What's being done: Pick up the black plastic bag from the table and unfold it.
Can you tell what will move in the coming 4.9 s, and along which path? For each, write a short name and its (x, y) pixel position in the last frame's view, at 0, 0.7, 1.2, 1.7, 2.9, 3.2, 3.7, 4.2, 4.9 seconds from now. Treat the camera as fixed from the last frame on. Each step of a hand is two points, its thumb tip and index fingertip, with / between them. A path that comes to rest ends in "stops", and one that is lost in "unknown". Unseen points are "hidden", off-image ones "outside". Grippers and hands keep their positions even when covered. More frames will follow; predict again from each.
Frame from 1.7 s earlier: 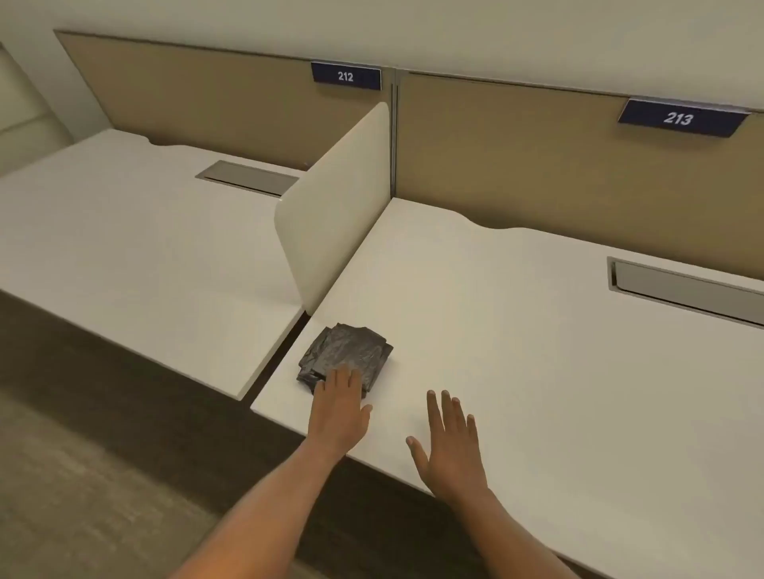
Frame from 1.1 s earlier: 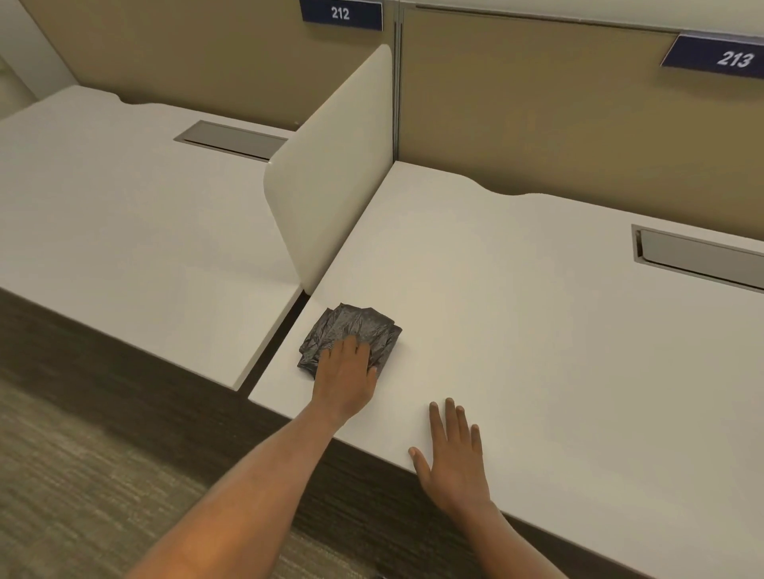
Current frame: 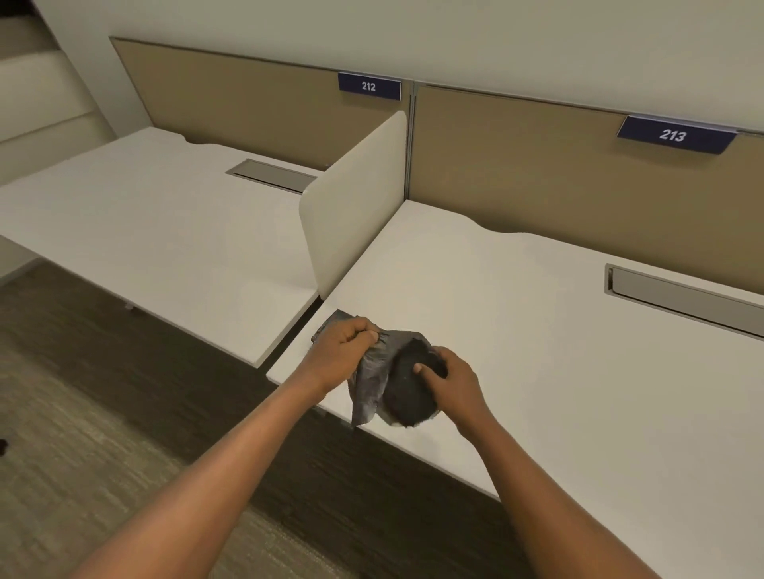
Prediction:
black plastic bag: (392, 376) (428, 546) outside hidden hidden hidden hidden hidden hidden
left hand: (373, 331)/(378, 348) (344, 438)/(329, 430) outside outside unknown
right hand: (416, 365)/(420, 352) (489, 519)/(468, 497) outside unknown

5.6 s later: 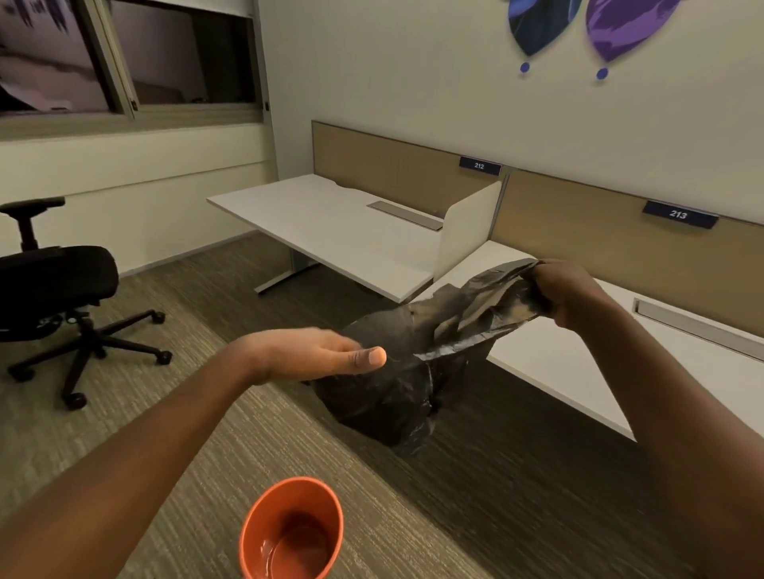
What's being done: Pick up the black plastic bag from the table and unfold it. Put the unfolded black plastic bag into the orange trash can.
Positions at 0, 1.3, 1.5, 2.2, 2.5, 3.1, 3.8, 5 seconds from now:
black plastic bag: (412, 356) (379, 423) (387, 426) (366, 411) (356, 240) (331, 438) (318, 414) (316, 474)
left hand: (392, 353)/(382, 362) (320, 356)/(316, 382) (313, 378)/(304, 373) (321, 387)/(313, 381) (296, 284)/(290, 275) (259, 364)/(268, 367) (261, 366)/(248, 345) (254, 434)/(256, 433)
right hand: (535, 279)/(519, 283) (451, 349)/(452, 375) (447, 385)/(457, 386) (437, 366)/(433, 361) (422, 278)/(421, 287) (395, 376)/(398, 366) (365, 358)/(366, 374) (368, 436)/(359, 429)

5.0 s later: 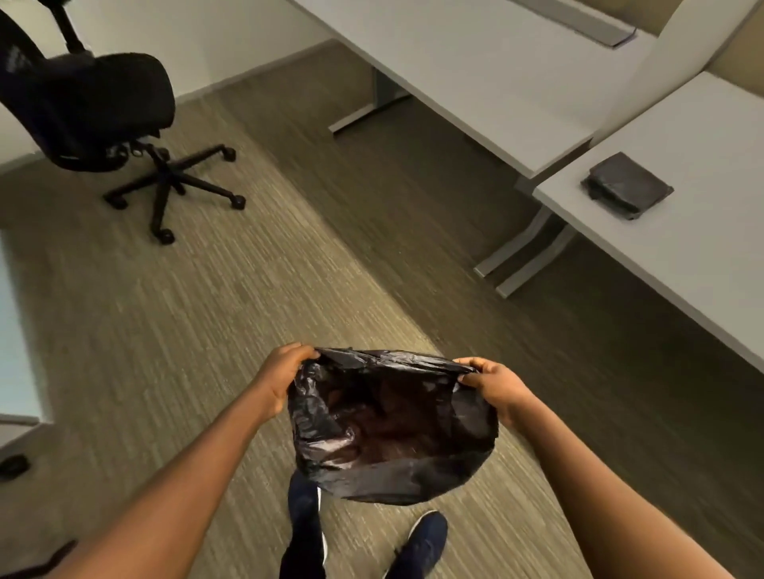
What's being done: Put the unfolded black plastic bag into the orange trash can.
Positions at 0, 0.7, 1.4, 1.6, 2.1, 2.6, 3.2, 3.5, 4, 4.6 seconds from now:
black plastic bag: (392, 424) (355, 422) (357, 410) (359, 401) (362, 404) (359, 401) (359, 408) stops
left hand: (317, 359)/(319, 360) (318, 384)/(321, 385) (318, 373)/(320, 378) (322, 360)/(320, 365) (324, 380)/(323, 385) (320, 394)/(314, 412) (311, 444)/(311, 441) (312, 452)/(314, 450) (315, 458)/(321, 452) (329, 463)/(332, 461)
right hand: (463, 384)/(452, 371) (415, 386)/(407, 382) (407, 383)/(404, 384) (399, 362)/(403, 377) (398, 375)/(406, 384) (405, 390)/(409, 401) (414, 427)/(411, 426) (419, 428)/(414, 429) (413, 434)/(409, 436) (404, 445)/(402, 442)

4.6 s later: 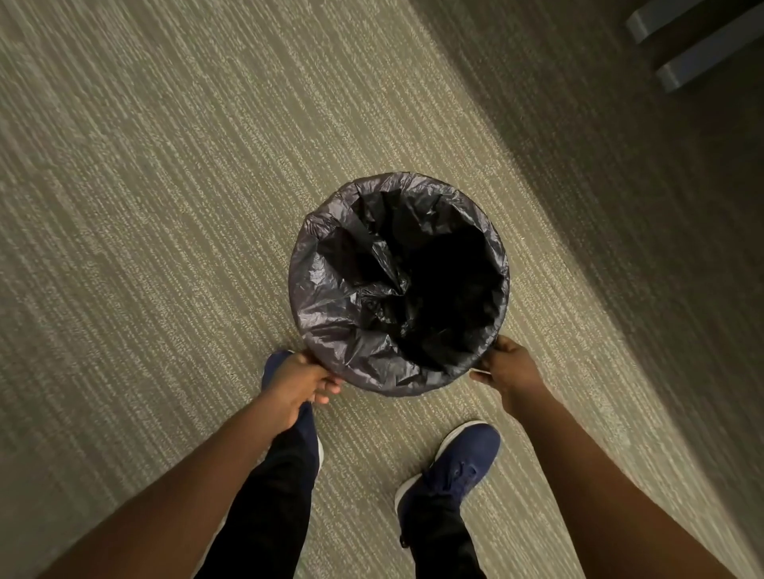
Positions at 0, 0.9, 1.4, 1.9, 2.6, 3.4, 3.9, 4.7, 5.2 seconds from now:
left hand: (332, 372)/(337, 369) (296, 296)/(310, 293) (293, 250)/(309, 263) (283, 228)/(290, 231) (296, 191)/(305, 227) (285, 285)/(314, 292) (286, 316)/(313, 324) (367, 397)/(367, 392) (316, 344)/(340, 348)
right hand: (476, 350)/(470, 342) (490, 296)/(477, 293) (494, 238)/(485, 257) (526, 198)/(509, 218) (471, 155)/(470, 201) (516, 248)/(488, 280) (522, 272)/(478, 301) (463, 334)/(461, 331) (457, 340)/(460, 336)

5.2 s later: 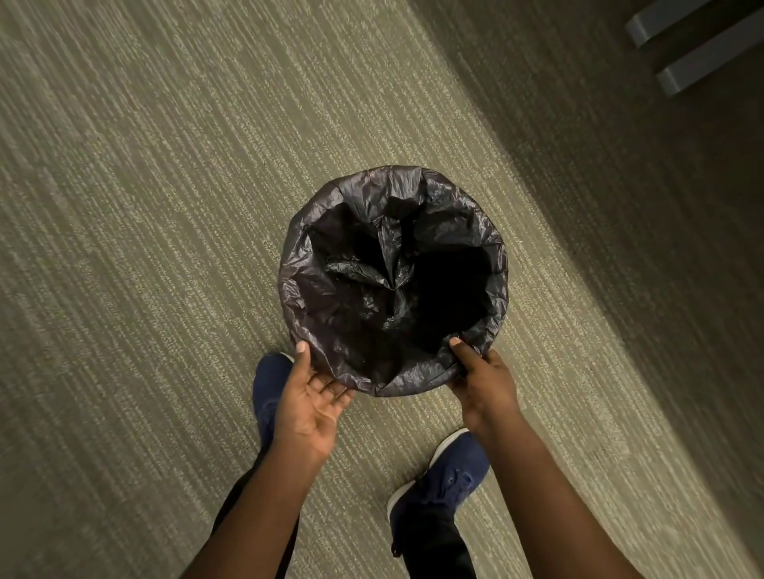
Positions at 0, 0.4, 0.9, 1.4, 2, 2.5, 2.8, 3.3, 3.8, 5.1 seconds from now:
black plastic bag: (393, 281) (422, 270) (510, 255) outside outside outside outside outside outside outside
orange trash can: (393, 284) (423, 273) (522, 256) outside outside outside outside outside outside outside
left hand: (305, 346)/(330, 350) (301, 325)/(309, 326) (400, 285)/(387, 286) (625, 263)/(606, 259) (715, 209)/(675, 199) (711, 129)/(700, 116) (750, 115)/(744, 112) outside outside outside
right hand: (450, 343)/(454, 339) (458, 343)/(459, 329) (555, 358)/(555, 331) outside outside outside outside outside outside outside

